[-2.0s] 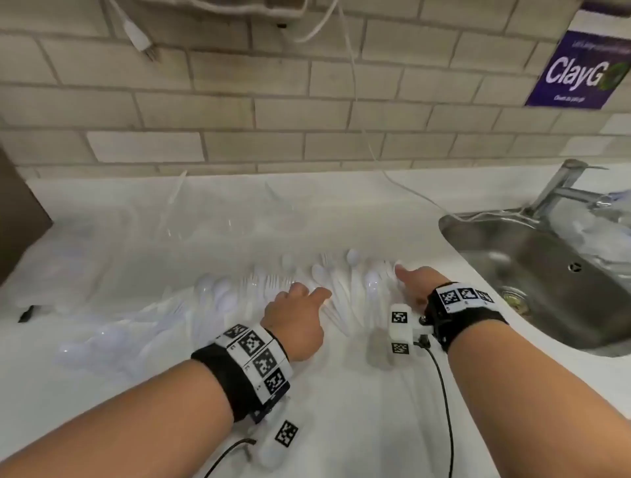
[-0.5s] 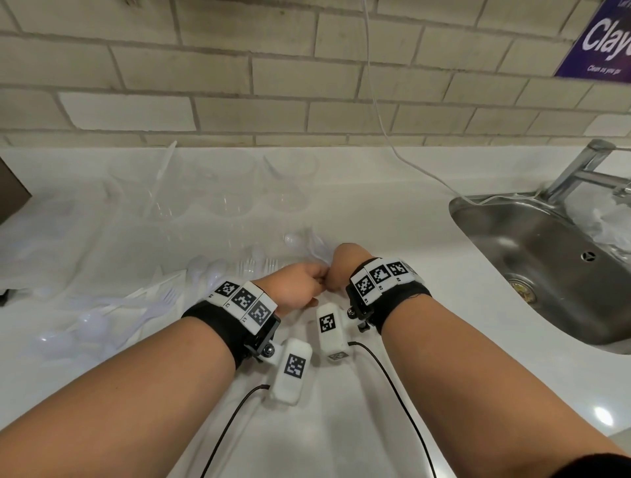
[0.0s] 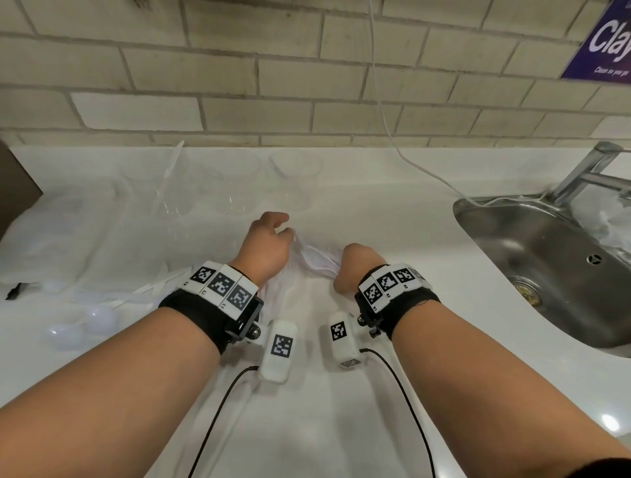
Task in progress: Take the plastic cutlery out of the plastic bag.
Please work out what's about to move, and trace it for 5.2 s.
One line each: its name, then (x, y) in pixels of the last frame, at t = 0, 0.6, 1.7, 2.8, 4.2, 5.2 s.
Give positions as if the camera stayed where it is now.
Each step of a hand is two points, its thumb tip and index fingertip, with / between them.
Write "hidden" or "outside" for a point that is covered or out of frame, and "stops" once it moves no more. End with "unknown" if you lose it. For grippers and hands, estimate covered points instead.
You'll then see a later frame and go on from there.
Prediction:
bunch of mixed white plastic cutlery: (320, 259) (305, 232) (212, 168) (173, 224) (142, 203) (146, 210)
left hand: (287, 228)/(287, 215) (294, 201)/(301, 175) (173, 214)/(214, 202) (207, 213)/(174, 149) (177, 216)/(171, 203) (180, 232)/(170, 217)
right hand: (346, 279)/(348, 274) (320, 279)/(309, 253) (163, 200)/(174, 178) (162, 286)/(151, 267) (154, 298)/(164, 285) (144, 166)/(139, 162)

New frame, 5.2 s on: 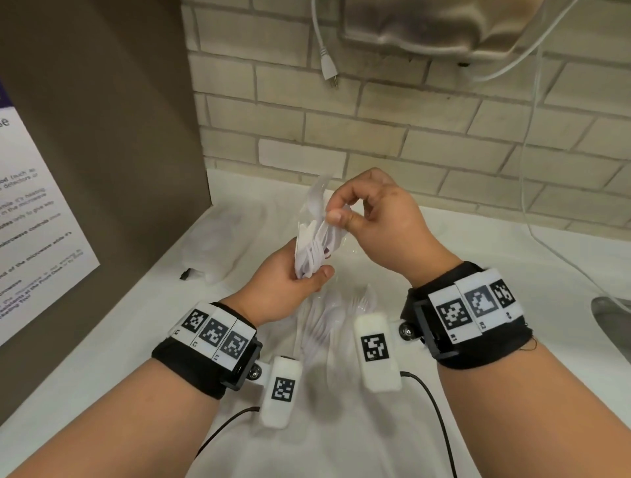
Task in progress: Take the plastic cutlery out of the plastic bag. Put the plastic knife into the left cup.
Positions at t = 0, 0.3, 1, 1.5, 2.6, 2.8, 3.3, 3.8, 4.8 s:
bunch of mixed white plastic cutlery: (314, 241) (316, 249) (320, 255) (316, 246) (310, 235) (307, 234) (309, 239) (314, 239) (243, 235)
bunch of white plastic knives: hidden hidden (345, 218) (385, 178) (325, 208) (329, 204) (323, 199) (351, 176) (316, 155)
left hand: (334, 266)/(327, 251) (337, 268)/(334, 253) (341, 275)/(340, 269) (328, 265)/(324, 256) (317, 254)/(299, 233) (317, 253)/(300, 235) (316, 250)/(300, 231) (320, 258)/(304, 241) (261, 237)/(265, 234)
right hand: (330, 210)/(330, 208) (331, 221)/(337, 220) (343, 219)/(351, 219) (353, 176)/(359, 189) (299, 215)/(317, 232) (301, 208)/(316, 224) (300, 212)/(309, 219) (330, 178)/(328, 177) (310, 160)/(307, 152)

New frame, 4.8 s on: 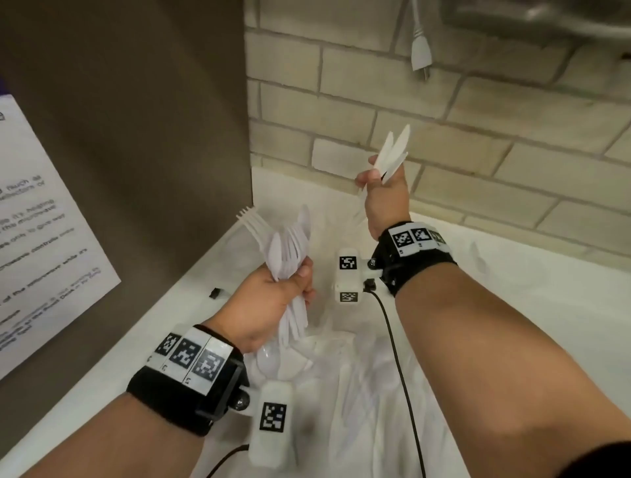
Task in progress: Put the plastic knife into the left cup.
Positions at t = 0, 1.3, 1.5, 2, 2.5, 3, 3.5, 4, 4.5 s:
bunch of mixed white plastic cutlery: (287, 266) (333, 309) (334, 313) (334, 312) (336, 313) (334, 312) (335, 305) (337, 309) (339, 310)
bunch of white plastic knives: (386, 168) (373, 227) stops
bunch of white plastic forks: hidden hidden hidden hidden (362, 284) (371, 292) (399, 284) (399, 281) (380, 275)
left hand: (309, 270)/(314, 269) (358, 302)/(367, 298) (371, 316)/(371, 305) (361, 306)/(368, 306) (348, 289)/(371, 303) (347, 290)/(374, 300) (344, 287)/(366, 302) (347, 286)/(362, 309) (356, 297)/(371, 311)
right hand: (377, 172)/(373, 161) (328, 294)/(342, 257) (330, 292)/(343, 250) (332, 280)/(346, 267) (351, 275)/(352, 270) (358, 273)/(350, 280) (404, 263)/(391, 263) (367, 274)/(385, 269) (346, 269)/(361, 276)

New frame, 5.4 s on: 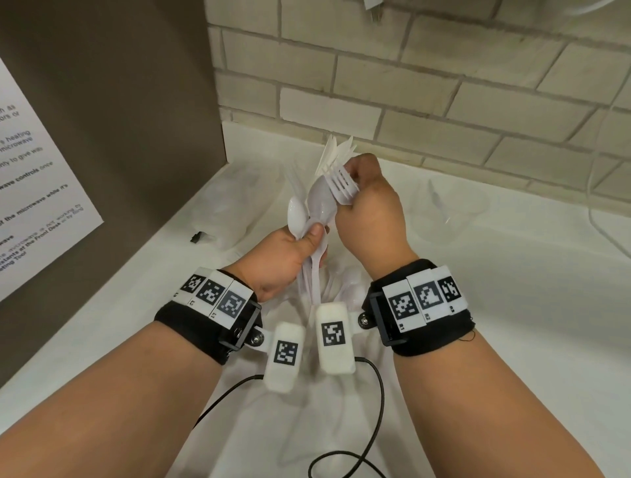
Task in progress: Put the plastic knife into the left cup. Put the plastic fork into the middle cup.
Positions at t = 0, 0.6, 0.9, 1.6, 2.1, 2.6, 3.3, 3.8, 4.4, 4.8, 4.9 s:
bunch of white plastic forks: (343, 189) (392, 161) (356, 176) (362, 180) (460, 174) (444, 122) (386, 183) stops
bunch of white plastic spoons: hidden (312, 229) (308, 220) (316, 224) (318, 230) (336, 214) (338, 219) (359, 237) (378, 255) (386, 246) (386, 245)
left hand: (327, 220)/(331, 251) (324, 225)/(327, 244) (320, 223)/(314, 226) (333, 237)/(324, 222) (335, 229)/(338, 236) (350, 200)/(352, 218) (351, 207)/(354, 227) (375, 212)/(381, 243) (374, 227)/(393, 244) (396, 244)/(402, 268) (398, 246)/(400, 270)
right hand: (340, 192)/(341, 178) (381, 145)/(387, 137) (325, 168)/(339, 170) (338, 176)/(335, 178) (447, 151)/(444, 151) (427, 111)/(436, 104) (391, 144)/(416, 128) (363, 209)/(365, 178) (413, 213)/(401, 202) (402, 209)/(387, 208) (402, 206)/(384, 210)

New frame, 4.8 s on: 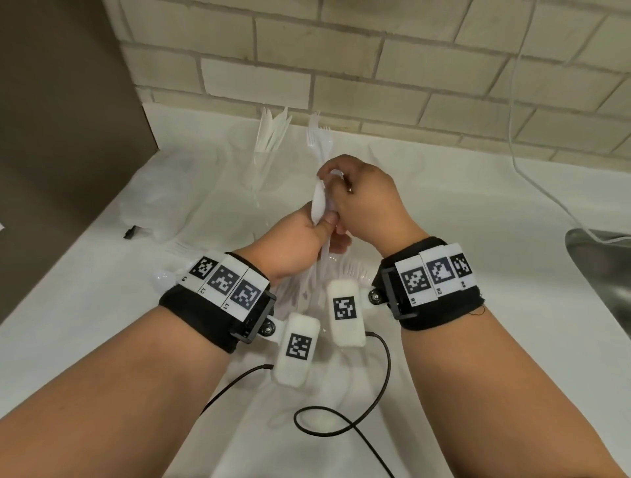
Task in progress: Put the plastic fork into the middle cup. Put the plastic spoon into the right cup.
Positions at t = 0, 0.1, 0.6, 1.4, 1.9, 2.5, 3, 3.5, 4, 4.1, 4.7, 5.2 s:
bunch of white plastic spoons: (323, 212) (321, 211) (321, 204) (377, 178) (402, 163) (381, 170) stops
bunch of mixed white plastic cutlery: (323, 276) (323, 276) (323, 276) (323, 276) (323, 276) (323, 276) (322, 277) (310, 257) (306, 247) (304, 244) (302, 246) (297, 235)
left hand: (333, 210)/(343, 233) (334, 211)/(340, 234) (335, 216)/(322, 221) (306, 215)/(307, 207) (281, 297)/(277, 249) (290, 292)/(279, 259) (311, 256)/(306, 259) (307, 235)/(315, 266) (296, 236)/(312, 269) (297, 238)/(313, 270) (266, 200)/(276, 209) (276, 182)/(302, 192)
right hand: (335, 173)/(320, 174) (333, 170)/(317, 177) (320, 195)/(313, 171) (404, 152)/(392, 137) (423, 137)/(415, 116) (358, 270)/(390, 286) (331, 257)/(347, 281) (302, 296)/(326, 275) (314, 282)/(323, 261) (318, 281)/(327, 255) (330, 264)/(329, 257) (296, 263)/(298, 246)

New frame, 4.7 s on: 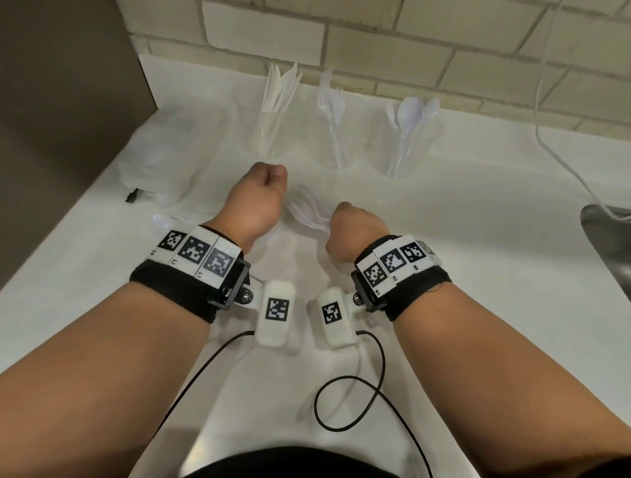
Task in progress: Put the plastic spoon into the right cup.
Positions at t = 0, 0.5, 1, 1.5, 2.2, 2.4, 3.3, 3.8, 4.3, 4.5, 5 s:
bunch of mixed white plastic cutlery: (314, 214) (311, 200) (352, 98) (338, 123) (322, 139) (326, 137) (277, 161) (280, 154) (240, 140) (261, 144) (274, 146)
left hand: (277, 163)/(287, 174) (290, 141)/(318, 154) (270, 153)/(316, 185) (303, 193)/(325, 205) (282, 170)/(316, 175) (263, 153)/(314, 177) (289, 114)/(272, 93) (320, 180)/(313, 159) (262, 140)/(260, 146) (277, 158)/(259, 143) (283, 174)/(257, 147)
right hand: (341, 234)/(341, 226) (308, 230)/(310, 213) (308, 101)/(326, 86) (296, 119)/(307, 119) (277, 148)/(304, 134) (288, 154)/(294, 150) (272, 226)/(283, 204) (276, 220)/(295, 218) (284, 161)/(301, 162) (259, 125)/(283, 108) (259, 127)/(280, 119)

